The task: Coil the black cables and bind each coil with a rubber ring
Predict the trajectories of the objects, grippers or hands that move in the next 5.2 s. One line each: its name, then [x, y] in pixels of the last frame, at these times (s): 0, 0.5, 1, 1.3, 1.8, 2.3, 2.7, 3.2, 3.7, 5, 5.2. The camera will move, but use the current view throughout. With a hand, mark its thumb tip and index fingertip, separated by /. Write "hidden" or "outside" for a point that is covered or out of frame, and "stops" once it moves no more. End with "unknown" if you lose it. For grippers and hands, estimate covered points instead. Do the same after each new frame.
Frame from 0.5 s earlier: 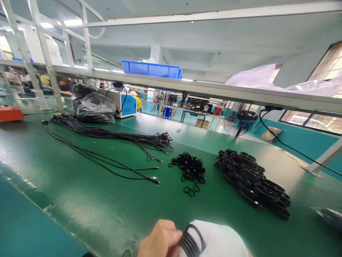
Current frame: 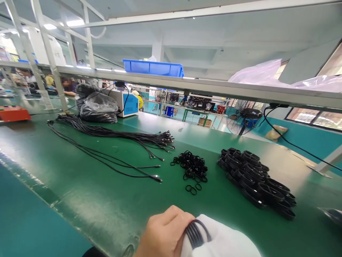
black cable: [194, 234] [178, 231] [177, 221] [179, 215] [175, 218] [172, 217] [175, 224] [181, 202] [186, 196] [169, 211] [179, 201]
black rubber ring: [189, 188] [189, 188] [189, 188] [189, 188] [189, 188] [189, 188] [189, 188] [174, 182] [177, 201] [171, 228] [171, 203]
left hand: [184, 227]/[198, 225] [171, 216]/[185, 221] [169, 211]/[181, 218] [173, 210]/[174, 204] [169, 213]/[171, 209] [165, 209]/[174, 210] [173, 186]/[177, 184] [171, 183]/[169, 188] [175, 203]/[171, 211] [167, 232]/[168, 219] [164, 199]/[166, 206]

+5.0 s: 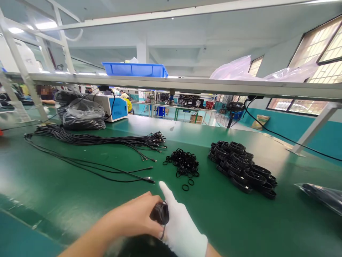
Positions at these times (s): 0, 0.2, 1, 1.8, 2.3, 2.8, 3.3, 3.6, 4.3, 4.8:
black cable: [161, 213] [170, 201] [173, 209] [158, 210] [161, 204] [160, 207] [159, 211] [159, 211] [159, 214] [165, 214]
black rubber ring: [163, 230] [162, 205] [166, 210] [158, 211] hidden hidden hidden hidden hidden hidden
left hand: [159, 234]/[160, 221] [154, 201]/[157, 209] [165, 206]/[162, 206] [159, 202]/[166, 193] [161, 188]/[160, 192] [153, 201]/[156, 199] [151, 203]/[160, 203] [151, 204]/[160, 202] [152, 198]/[164, 195] [153, 202]/[159, 194]
right hand: [154, 233]/[160, 185] [160, 218]/[159, 205] [172, 231]/[164, 205] [170, 191]/[154, 204] [154, 215]/[155, 199] [156, 221]/[152, 204] [153, 238]/[149, 207] [152, 232]/[149, 208] [164, 198]/[150, 207] [170, 213]/[153, 209]

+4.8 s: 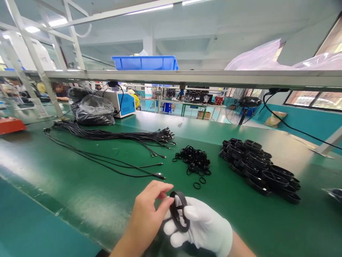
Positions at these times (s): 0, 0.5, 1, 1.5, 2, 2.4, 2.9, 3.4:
black cable: [180, 211] [174, 212] [173, 207] [175, 204] [177, 202] [175, 204] [176, 207] [170, 203]
left hand: [167, 198]/[173, 191] [167, 197]/[175, 195] [163, 195]/[172, 194] [165, 194]/[177, 189] [166, 192]/[169, 190] [170, 208]/[167, 213] [163, 193]/[168, 192] [167, 192]/[171, 187]
right hand: [187, 211]/[167, 205] [175, 225]/[163, 206] [172, 227]/[162, 201] [175, 222]/[166, 200] [175, 214]/[168, 198] [172, 227]/[167, 205] [177, 224]/[165, 204] [176, 197]/[163, 203]

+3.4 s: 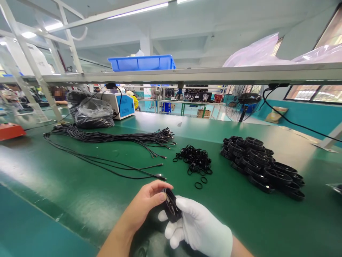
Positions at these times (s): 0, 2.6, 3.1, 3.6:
black cable: [103, 160] [103, 160] [100, 163] [164, 217]
left hand: [168, 194]/[172, 188] [156, 192]/[160, 193] [150, 169]/[149, 165] [162, 213]/[173, 212]
right hand: [177, 199]/[164, 205] [173, 205]/[170, 194] [174, 208]/[169, 198] [172, 234]/[160, 248]

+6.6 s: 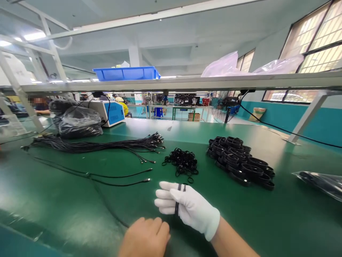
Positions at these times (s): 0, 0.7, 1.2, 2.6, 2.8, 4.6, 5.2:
black cable: [178, 200] [178, 199] [165, 233] [165, 233] [164, 235] [160, 244] [161, 223]
left hand: [159, 226]/[160, 237] [156, 225]/[160, 233] [158, 217]/[158, 221] [158, 210]/[157, 216] [159, 225]/[156, 223] [161, 230]/[175, 228] [158, 216]/[168, 221]

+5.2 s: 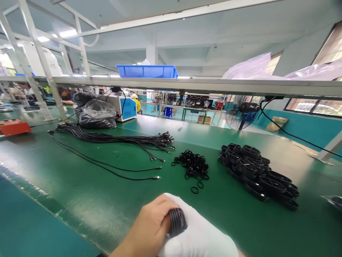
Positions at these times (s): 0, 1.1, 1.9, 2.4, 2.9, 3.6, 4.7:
black cable: [177, 222] [175, 224] [175, 221] [175, 220] [178, 215] [183, 214] [188, 196]
black rubber ring: [194, 190] [194, 190] [194, 190] [194, 190] [194, 190] [194, 190] [178, 181]
left hand: [171, 214]/[180, 221] [165, 218]/[179, 215] [165, 213]/[172, 214] [165, 211]/[175, 209] [165, 207]/[172, 199] [172, 225]/[175, 224] [178, 182]/[175, 185]
right hand: [166, 256]/[156, 211] [166, 255]/[167, 254] [166, 249]/[165, 246] [167, 247]/[163, 248] [168, 228]/[165, 229] [174, 215]/[171, 216] [177, 205]/[176, 193]

